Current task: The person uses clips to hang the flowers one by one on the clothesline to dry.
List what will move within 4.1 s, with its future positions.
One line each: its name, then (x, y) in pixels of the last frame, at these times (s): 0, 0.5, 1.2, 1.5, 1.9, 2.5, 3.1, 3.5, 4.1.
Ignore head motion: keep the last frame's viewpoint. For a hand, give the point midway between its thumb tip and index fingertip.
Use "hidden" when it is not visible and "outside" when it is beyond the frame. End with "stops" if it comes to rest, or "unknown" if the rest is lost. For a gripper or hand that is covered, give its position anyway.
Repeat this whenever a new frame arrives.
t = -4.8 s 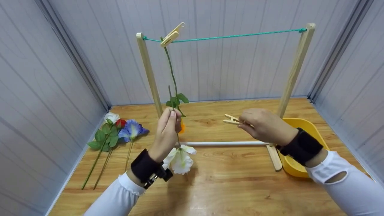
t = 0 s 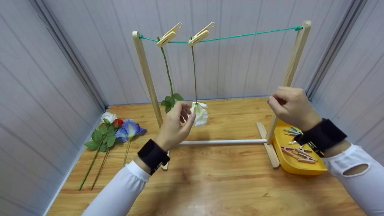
pink clothespin: hidden hidden hidden hidden (290, 135) (287, 132) (243, 144) (229, 146) (229, 149)
left hand: (191, 111) (195, 131) (198, 145) (201, 147) (203, 147) (207, 144) (224, 145) (229, 148) (224, 150)
right hand: (271, 101) (284, 128) (285, 149) (285, 148) (289, 141) (285, 135) (246, 145) (230, 147) (226, 148)

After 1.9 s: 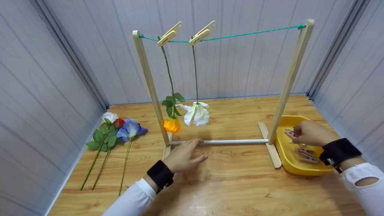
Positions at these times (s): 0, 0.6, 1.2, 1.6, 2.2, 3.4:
pink clothespin: (292, 134) (289, 132) (244, 144) (230, 146) (230, 149) (231, 155)
left hand: (204, 147) (209, 144) (225, 145) (231, 149) (225, 150) (215, 153)
right hand: (291, 140) (287, 135) (247, 145) (232, 147) (227, 149) (232, 158)

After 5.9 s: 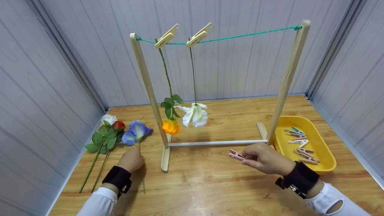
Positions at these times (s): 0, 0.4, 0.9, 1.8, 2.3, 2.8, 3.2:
pink clothespin: (238, 155) (238, 155) (238, 156) (239, 151) (241, 131) (241, 109) (242, 95)
blue-purple flower: (137, 133) (140, 133) (138, 135) (148, 139) (180, 160) (205, 148) (222, 131)
left hand: (139, 155) (146, 153) (148, 158) (168, 146) (187, 133) (203, 116) (217, 99)
right hand: (239, 161) (240, 161) (240, 161) (241, 156) (242, 137) (243, 114) (243, 101)

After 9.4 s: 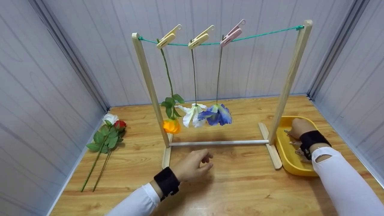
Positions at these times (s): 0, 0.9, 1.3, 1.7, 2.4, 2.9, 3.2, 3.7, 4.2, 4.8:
light blue clothespin: hidden (300, 125) (294, 127) (275, 131) (238, 141) (234, 144) (231, 146) (234, 154) (235, 160) (238, 148)
left hand: (211, 160) (211, 155) (213, 151) (219, 146) (234, 145) (227, 145) (226, 146) (226, 148) (226, 154) (189, 137)
right hand: (289, 134) (294, 119) (289, 119) (272, 125) (240, 140) (232, 143) (230, 145) (233, 155) (233, 162) (239, 153)

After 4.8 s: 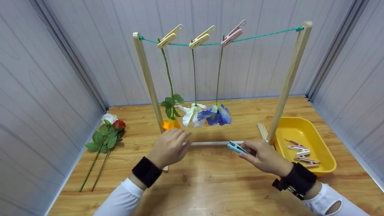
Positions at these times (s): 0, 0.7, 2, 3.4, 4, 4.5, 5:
light blue clothespin: (238, 148) (239, 151) (239, 155) (239, 157) (238, 156) (240, 153) hidden
red rose with leafy stem: (111, 144) (111, 144) (114, 140) (137, 140) (139, 140) (158, 142) hidden
left hand: (189, 137) (131, 129) (117, 151) (147, 152) (151, 143) (164, 127) unknown
right hand: (238, 153) (240, 156) (240, 160) (239, 162) (239, 162) (241, 158) unknown

